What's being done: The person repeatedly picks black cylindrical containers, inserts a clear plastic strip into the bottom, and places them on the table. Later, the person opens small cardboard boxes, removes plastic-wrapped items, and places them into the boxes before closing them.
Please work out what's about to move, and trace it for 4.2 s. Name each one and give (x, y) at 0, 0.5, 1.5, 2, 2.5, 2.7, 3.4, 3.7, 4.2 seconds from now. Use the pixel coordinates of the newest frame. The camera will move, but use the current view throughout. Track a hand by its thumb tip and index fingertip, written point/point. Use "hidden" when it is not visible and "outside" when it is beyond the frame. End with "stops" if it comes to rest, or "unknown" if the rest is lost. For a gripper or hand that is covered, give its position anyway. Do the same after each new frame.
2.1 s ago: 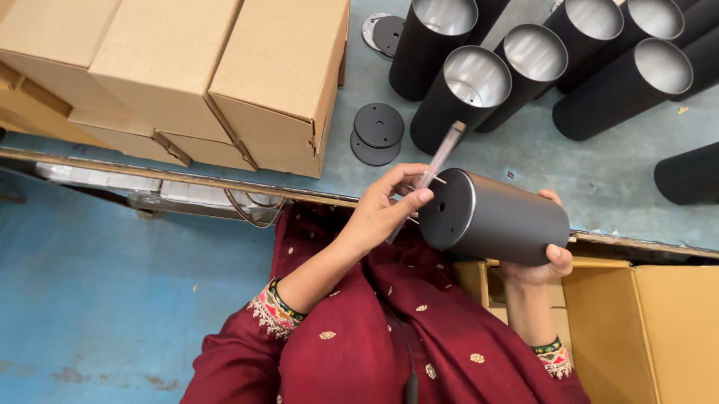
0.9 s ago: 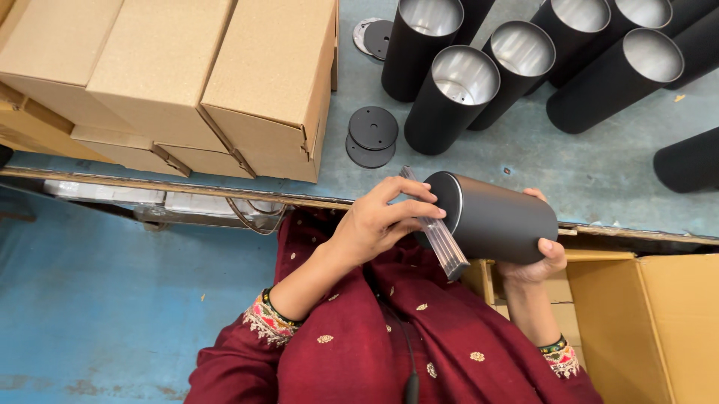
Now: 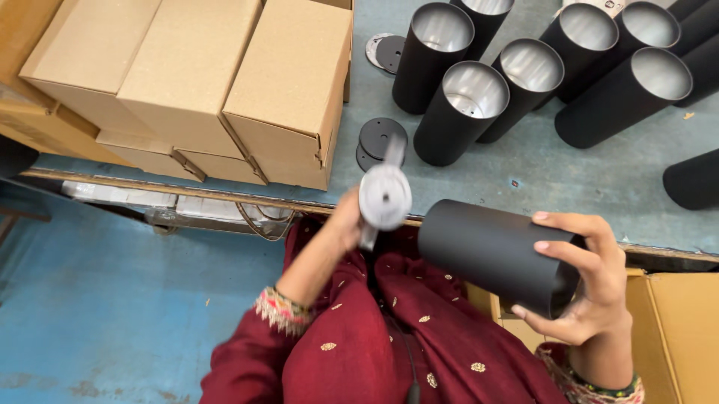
clear plastic strip with two pins: (380, 196) (430, 113) (405, 189) (407, 193) (400, 195) (426, 201) (478, 226) (483, 234) (481, 247)
black cylindrical container: (501, 256) (636, 284) outside outside stops
black cylindrical container: (624, 98) (624, 98) (624, 98) (624, 98) (652, 160) (608, 222) (528, 246) (534, 250) (535, 254)
black disc with holes: (385, 198) (412, 147) (390, 150) stops
black disc with holes: hidden hidden hidden hidden hidden (575, 186) (491, 240) (496, 242) (495, 250)
left hand: (373, 178)/(392, 174) (427, 129)/(418, 108) (403, 186)/(407, 173) (406, 192)/(408, 174) (400, 196)/(405, 178) (425, 205)/(429, 190) (485, 233)/(480, 203) (489, 243)/(484, 213) (487, 242)/(469, 197)
right hand: (517, 300)/(544, 243) (647, 324)/(703, 265) outside (676, 56)/outside (656, 175)/outside (695, 268)/(713, 232) (618, 292)/(592, 230) (625, 299)/(600, 236) (624, 305)/(609, 238)

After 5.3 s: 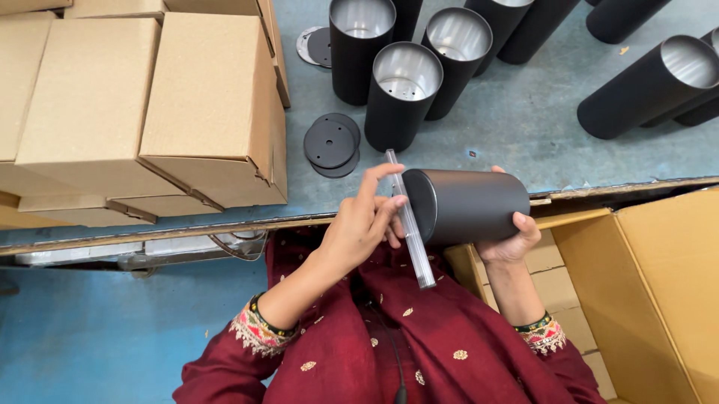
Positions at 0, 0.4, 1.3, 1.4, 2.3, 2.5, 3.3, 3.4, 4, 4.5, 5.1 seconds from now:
clear plastic strip with two pins: (409, 219) (416, 211) (340, 153) (326, 111) (333, 174) (336, 178) (347, 180) (348, 176) (347, 181) (380, 183) (388, 199)
black cylindrical container: (466, 208) (473, 200) (480, 216) (488, 221) (586, 151) (608, 123) (632, 85) stops
black cylindrical container: (401, 97) (401, 97) (401, 97) (401, 97) (401, 97) (401, 97) (401, 97) (394, 110) (460, 163) (458, 185) (458, 200)
black disc with holes: (418, 208) (425, 198) (346, 162) (338, 137) (347, 152) stops
black disc with holes: hidden hidden hidden hidden hidden hidden hidden hidden (406, 152) (419, 183) (407, 202)
left hand: (405, 205)/(405, 176) (410, 228)/(415, 196) (336, 145)/(346, 147) (331, 123)/(320, 124) (335, 168)/(337, 163) (340, 174)/(340, 167) (349, 182)/(349, 173) (349, 181)/(348, 173) (350, 171)/(350, 163) (387, 193)/(380, 167) (396, 199)/(376, 171)
right hand: (521, 214)/(498, 169) (524, 212)/(503, 168) (486, 257)/(521, 191) (491, 254)/(528, 196) (548, 152)/(582, 140) (573, 120)/(610, 108) (395, 74)/(426, 5) (367, 107)/(380, 44) (470, 180)/(510, 138) (513, 205)/(486, 165) (503, 218)/(490, 166)

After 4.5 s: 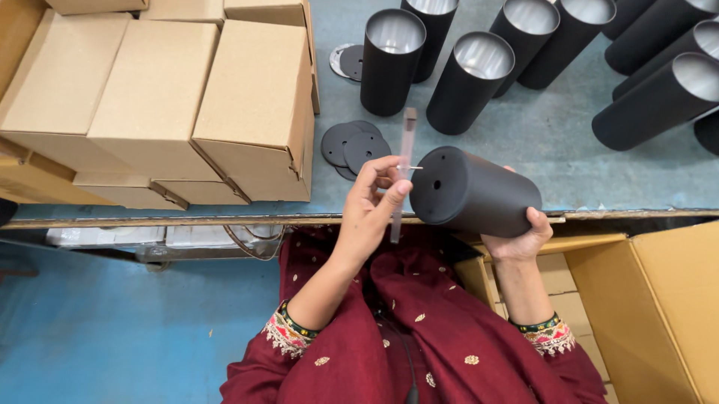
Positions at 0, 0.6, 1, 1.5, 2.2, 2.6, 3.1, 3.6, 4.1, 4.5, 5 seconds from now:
clear plastic strip with two pins: (402, 176) (408, 196) (424, 200) (421, 233) (418, 223) (394, 188) (393, 189) (400, 171) (421, 189) (428, 201) (440, 207)
black cylindrical container: (476, 192) (476, 207) (479, 209) (465, 228) (472, 215) (469, 195) (455, 194) (482, 201) (479, 203) (478, 204) (475, 209)
black disc with holes: (438, 185) (424, 204) (433, 207) (428, 230) (431, 214) (399, 196) (414, 198) (428, 200) (442, 200) (440, 200) (430, 208)
left hand: (409, 186)/(403, 162) (417, 195)/(397, 168) (423, 204)/(423, 175) (413, 251)/(420, 221) (409, 233)/(421, 202) (395, 191)/(399, 189) (384, 183)/(401, 180) (396, 173)/(408, 166) (419, 202)/(421, 175) (418, 211)/(420, 187) (427, 219)/(429, 194)
right hand: (533, 210)/(507, 171) (522, 223)/(510, 173) (525, 224)/(510, 177) (514, 228)/(482, 191) (518, 220)/(491, 182) (499, 224)/(526, 153) (474, 232)/(487, 167) (532, 224)/(527, 170) (534, 219)/(510, 175) (533, 219)/(512, 177) (527, 224)/(510, 180)

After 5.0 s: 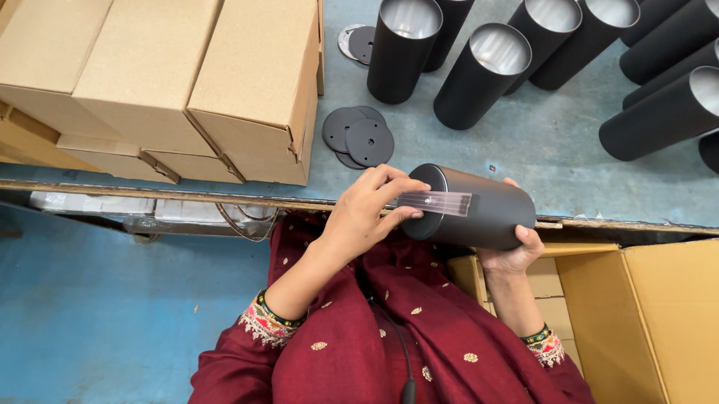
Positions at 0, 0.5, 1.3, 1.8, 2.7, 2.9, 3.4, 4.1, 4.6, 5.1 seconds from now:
clear plastic strip with two pins: (433, 202) (384, 197) (374, 128) (356, 164) (375, 163) (372, 167) (376, 159) (437, 164) (428, 174) (425, 187)
black cylindrical container: (469, 208) (449, 213) (578, 181) (632, 139) (672, 98) stops
black cylindrical container: (481, 76) (481, 76) (481, 76) (481, 76) (470, 75) (474, 81) (524, 153) (487, 194) (481, 199) (461, 210)
black disc with holes: (422, 202) (378, 189) (366, 143) (357, 137) stops
black disc with holes: hidden hidden hidden hidden hidden hidden (486, 120) (451, 180) (434, 190) (423, 206)
left hand: (418, 213)/(423, 187) (376, 193)/(393, 190) (364, 142)/(365, 136) (350, 167)/(358, 163) (367, 174)/(372, 168) (365, 177)/(370, 171) (376, 162)/(378, 152) (434, 188)/(431, 158) (433, 188)/(425, 163) (391, 202)/(435, 184)
right hand: (521, 228)/(508, 181) (469, 256)/(478, 221) (551, 215)/(607, 161) (589, 162)/(622, 140) (447, 60)/(469, 2) (454, 94)/(476, 27) (554, 170)/(568, 148) (539, 222)/(526, 174) (528, 221)/(526, 171) (513, 216)/(488, 171)

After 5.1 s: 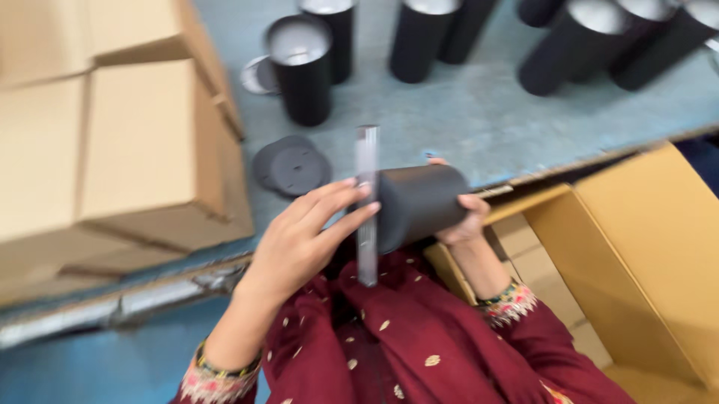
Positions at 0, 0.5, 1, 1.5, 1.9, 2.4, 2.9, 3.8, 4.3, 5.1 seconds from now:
clear plastic strip with two pins: (367, 205) (347, 237) (346, 210) (341, 189) (336, 200) (304, 130) (327, 199) (330, 196) stops
black cylindrical container: (418, 205) (384, 225) (398, 199) (403, 191) (378, 216) (451, 196) (518, 119) (591, 44) stops
black cylindrical container: (422, 37) (422, 37) (422, 37) (422, 37) (422, 37) (422, 37) (422, 37) (422, 37) (422, 37) (462, 87)
black disc with holes: (382, 213) (347, 241) (351, 199) (347, 195) (325, 202) (308, 162) (301, 163) stops
left hand: (342, 229)/(374, 201) (335, 248)/(350, 225) (329, 207)/(347, 188) (343, 204)/(332, 182) (330, 192)/(345, 188) (311, 139)/(292, 134) (329, 191)/(337, 192) (330, 193)/(336, 191) (335, 196)/(335, 196) (332, 199)/(333, 198)
right hand: (466, 196)/(432, 160) (434, 211)/(402, 183) (447, 203)/(429, 166) (448, 199)/(443, 147) (412, 251)/(393, 236) (464, 224)/(471, 179) (504, 139)/(528, 83) (563, 61)/(569, 57) outside (461, 86)/(508, 55)

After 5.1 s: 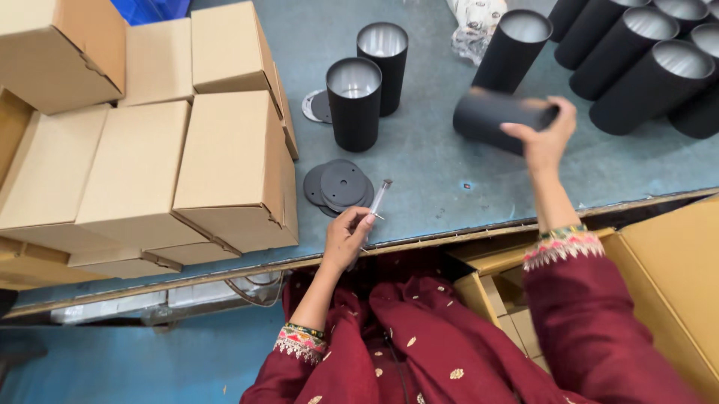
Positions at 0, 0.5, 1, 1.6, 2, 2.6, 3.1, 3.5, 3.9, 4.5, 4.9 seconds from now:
clear plastic strip with two pins: (372, 213) (401, 180) (418, 205) (417, 212) (421, 227) (409, 242) (398, 232) (397, 234) (384, 233) (368, 220) (350, 155)
black cylindrical container: (506, 121) (480, 204) (479, 213) (475, 219) (468, 230) (459, 230) (450, 235) (454, 226) (450, 220) (453, 218) (497, 221)
black disc with holes: hidden (443, 198) (433, 215) (425, 223) (429, 236) (421, 233) (400, 244) (408, 232) (392, 228) (368, 212) (356, 170)
left hand: (371, 218)/(371, 217) (404, 198)/(399, 175) (422, 219)/(412, 196) (424, 221)/(404, 193) (398, 243)/(428, 219) (402, 244)/(409, 223) (409, 237)/(381, 208) (386, 239)/(384, 205) (383, 237)/(372, 215) (357, 220)/(375, 219) (354, 171)/(339, 159)
right hand: (504, 121)/(552, 95) (538, 212)/(505, 178) (532, 222)/(505, 178) (526, 227)/(500, 183) (519, 228)/(485, 189) (507, 228)/(473, 194) (501, 234)/(472, 192) (504, 225)/(473, 188) (496, 227)/(479, 178) (476, 251)/(468, 197) (514, 250)/(523, 189)

